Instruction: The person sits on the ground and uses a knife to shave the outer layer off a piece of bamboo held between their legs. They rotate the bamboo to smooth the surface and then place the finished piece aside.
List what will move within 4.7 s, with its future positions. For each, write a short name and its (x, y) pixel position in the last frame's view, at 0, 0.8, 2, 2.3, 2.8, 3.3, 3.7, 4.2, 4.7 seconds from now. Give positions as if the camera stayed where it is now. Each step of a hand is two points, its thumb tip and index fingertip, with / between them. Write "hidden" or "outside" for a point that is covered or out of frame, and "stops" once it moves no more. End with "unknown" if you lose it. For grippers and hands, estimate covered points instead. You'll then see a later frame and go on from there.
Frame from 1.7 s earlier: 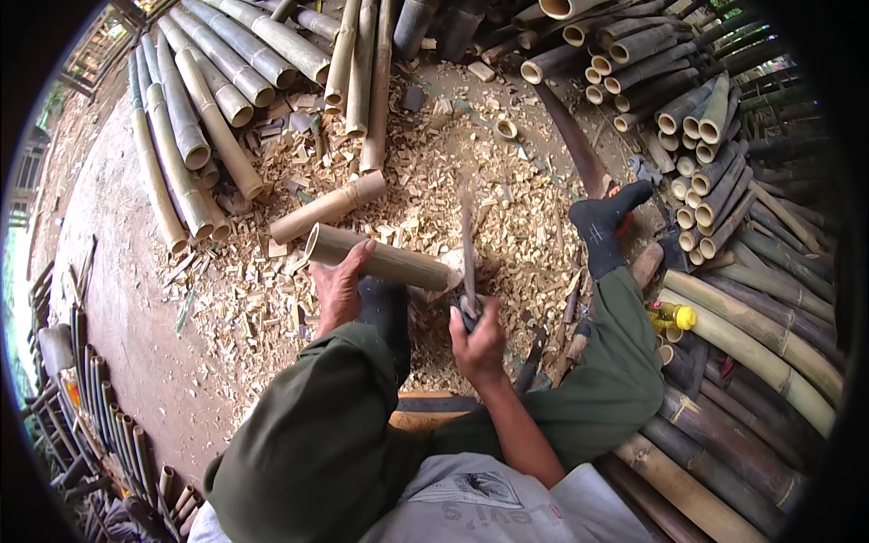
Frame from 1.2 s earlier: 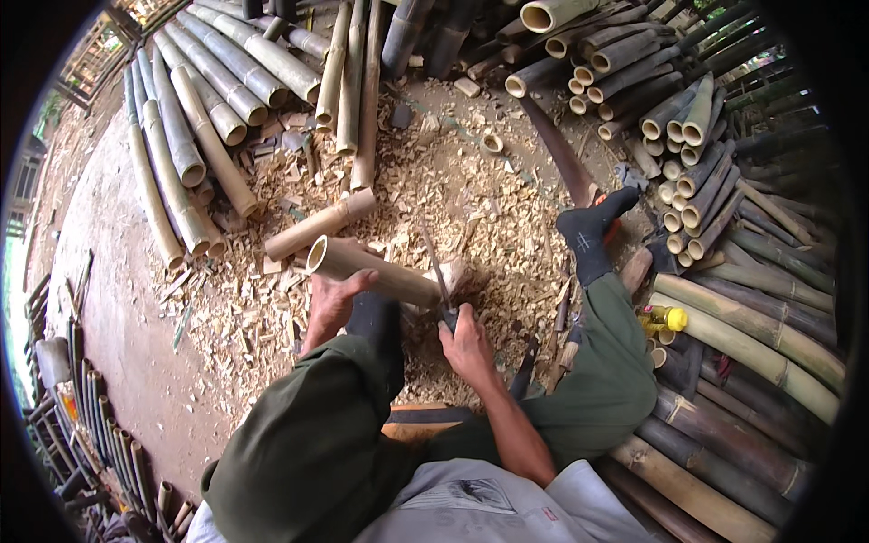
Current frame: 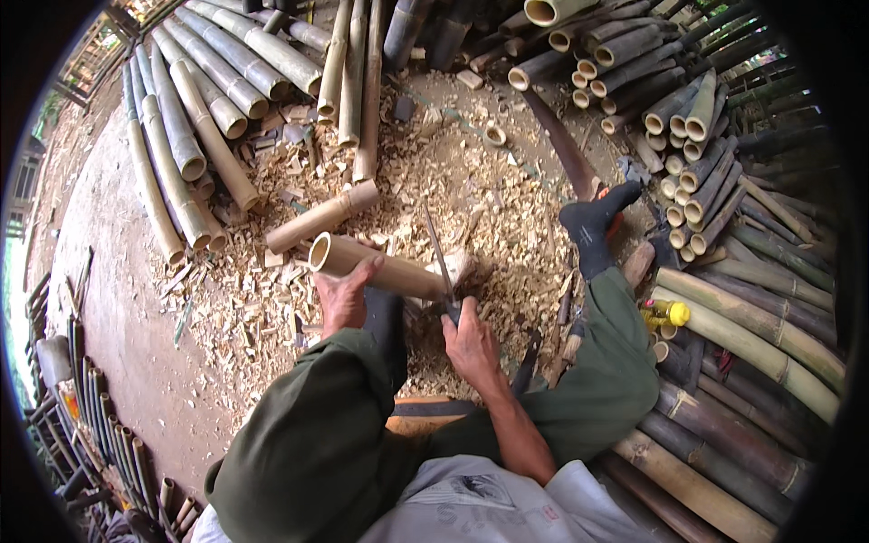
long knife with black handle: (445, 278) (446, 270) (451, 278) (452, 285) (454, 280) (462, 265) (458, 265) (477, 285) (453, 291)
left hand: (378, 260)/(354, 242) (364, 254)/(336, 239) (352, 262)/(334, 246) (369, 268)/(345, 244) (357, 256)/(336, 253) (368, 274)/(348, 246) (361, 260)/(338, 258) (374, 280)/(354, 248) (378, 293)/(358, 252)

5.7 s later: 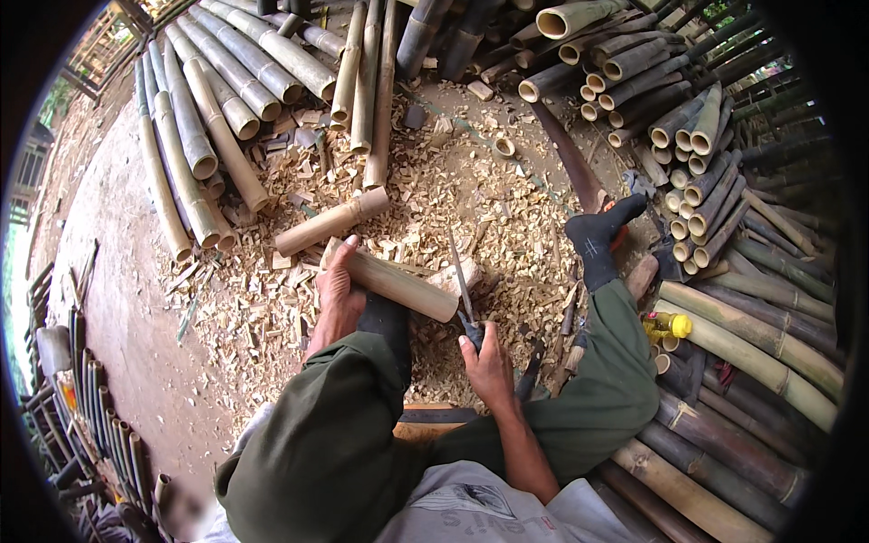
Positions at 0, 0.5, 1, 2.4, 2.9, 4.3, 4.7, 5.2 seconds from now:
long knife with black handle: (466, 297) (460, 290) (460, 285) (471, 276) (489, 293) (461, 291) stops
left hand: (352, 240)/(346, 240) (364, 247)/(344, 234) (375, 268)/(360, 240) (367, 267)/(343, 242) (372, 284)/(354, 246) (378, 289)/(358, 248) (379, 265)/(346, 244) (384, 283)/(357, 246)

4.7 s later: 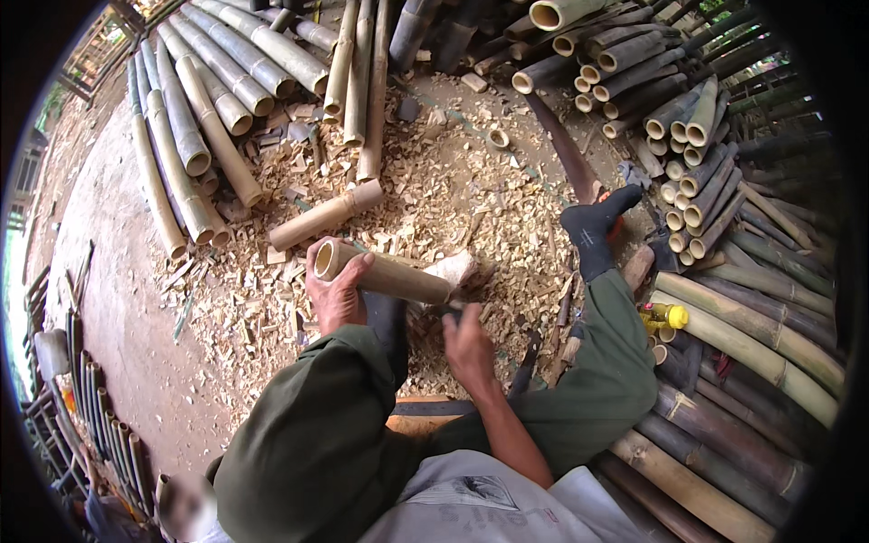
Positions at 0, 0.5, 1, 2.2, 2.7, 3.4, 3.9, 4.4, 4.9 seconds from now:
short pale greenish bamboo tube: (384, 274) (390, 283) (383, 275) (397, 285) (400, 287) (391, 287) (372, 289) (286, 249) (285, 261)
short tan bamboo tube with node: (326, 214) (326, 214) (326, 214) (326, 214) (326, 214) (326, 214) (326, 214) (326, 214) (316, 195)
long knife with black handle: (451, 291) (452, 287) (450, 279) (456, 289) (449, 285) (484, 273) (464, 286) (462, 284) (455, 285)
left hand: (369, 261)/(336, 241) (375, 279)/(347, 242) (357, 284)/(335, 251) (362, 302)/(344, 254) (371, 293)/(344, 258) (358, 313)/(343, 274) (356, 318)/(347, 277) (275, 266)/(247, 255) (329, 208)/(327, 182)

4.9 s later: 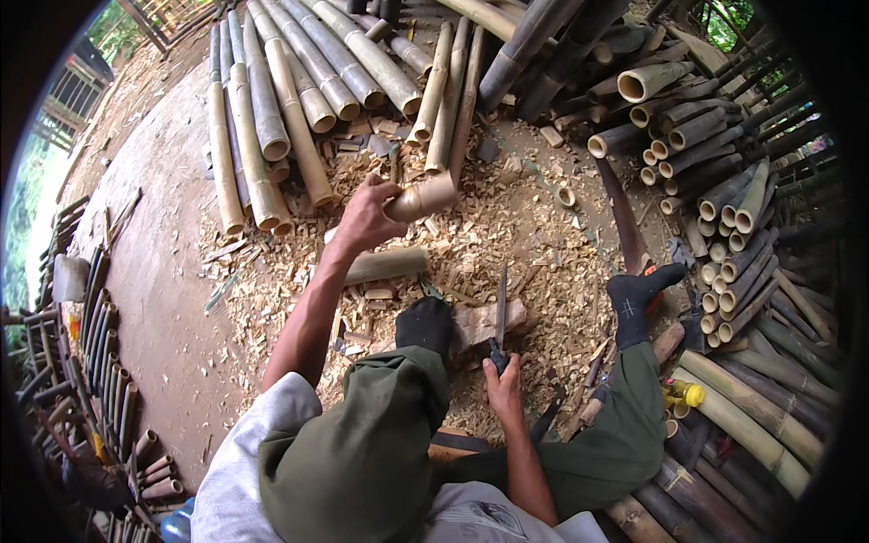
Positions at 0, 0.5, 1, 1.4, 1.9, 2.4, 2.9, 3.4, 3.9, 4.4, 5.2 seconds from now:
short tan bamboo tube with node: (398, 210) (442, 289) (436, 299) (443, 300) (437, 298) (439, 304) (441, 301) (446, 301) stops
long knife with black handle: (500, 326) (517, 327) (497, 328) (499, 327) (503, 320) (520, 319) (525, 335) (500, 322) (532, 330) (500, 324) (525, 326)
left hand: (403, 225)/(405, 199) (417, 256)/(407, 251) (409, 265)/(398, 258) (419, 278)/(408, 263) (424, 270)/(407, 260) (422, 294)/(411, 268) (418, 283)/(403, 266) (423, 295)/(413, 267) (431, 275)/(407, 258) (432, 296)/(416, 266) (431, 272)/(411, 256)
right hand: (488, 362)/(506, 355) (504, 363)/(521, 356) (493, 357)/(507, 353) (489, 360)/(506, 360) (496, 356)/(513, 355) (499, 359)/(519, 354) (497, 360)/(515, 354) (492, 357)/(507, 356) (507, 359)/(526, 354) (493, 359)/(508, 359) (501, 355)/(519, 351)

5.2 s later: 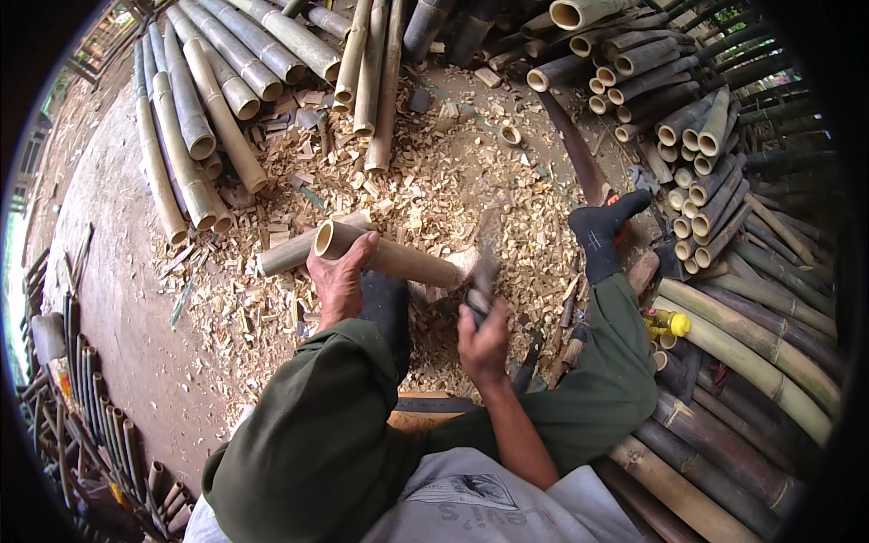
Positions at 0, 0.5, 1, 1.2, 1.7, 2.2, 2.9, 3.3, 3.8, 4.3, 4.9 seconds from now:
short tan bamboo tube with node: (388, 257) (392, 256) (386, 259) (386, 262) (385, 264) (390, 266) (382, 272) (391, 271) (466, 230) (570, 86) outside
long knife with black handle: (483, 276) (457, 271) (457, 272) (495, 266) (489, 285) (463, 289) (473, 266) (466, 275) (490, 278) stops
left hand: (373, 236)/(352, 224) (383, 238)/(362, 226) (379, 237)/(359, 222) (373, 254)/(356, 234) (368, 248)/(352, 233) (368, 263)/(353, 236) (361, 293)/(350, 251) (381, 303)/(377, 242) (449, 290)/(442, 250) (271, 262)/(260, 257) (258, 315)/(252, 309)
right hand: (463, 309)/(481, 302) (455, 308)/(473, 305) (461, 306)/(478, 303) (470, 308)/(486, 302) (460, 315)/(478, 308) (458, 317)/(476, 314) (460, 313)/(478, 304) (456, 315)/(473, 309) (472, 295)/(497, 276) (564, 88)/(582, 98) outside

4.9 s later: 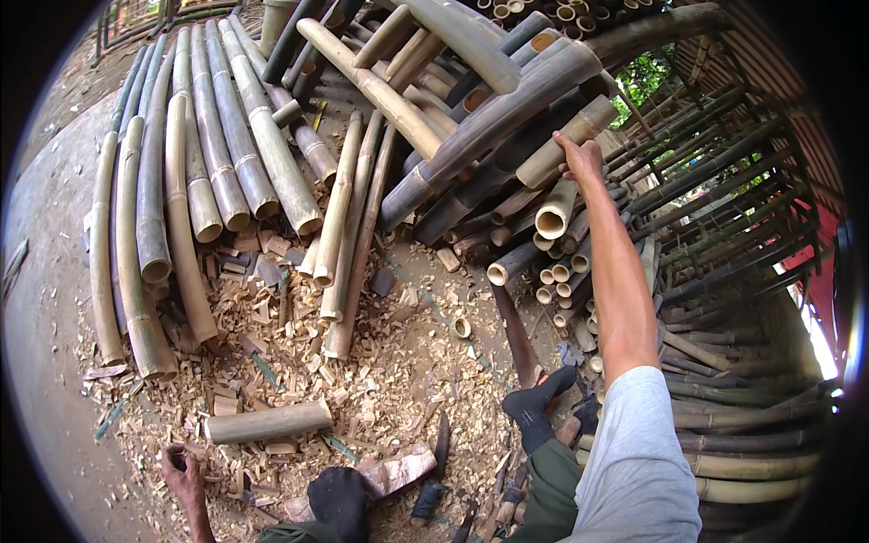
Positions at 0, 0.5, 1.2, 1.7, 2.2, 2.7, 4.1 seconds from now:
short tan bamboo tube with node: (566, 141) (567, 141) (515, 213) (367, 437) (353, 446) (339, 453) (352, 463)
long knife with black handle: (439, 464) (439, 464) (439, 464) (433, 466) (447, 471) (408, 475) (419, 466)
left hand: (188, 457)/(182, 449) (191, 458)/(185, 456) (285, 434)/(287, 422) (366, 426)/(346, 398) (327, 429)/(308, 410) (317, 424)/(296, 412) (347, 447)/(324, 427)
right hand: (554, 132)/(564, 148) (555, 130)/(563, 147) (496, 234)/(518, 209) (418, 486)/(442, 472) (429, 483)/(429, 482) (404, 507)/(418, 498) (411, 497)/(426, 491)

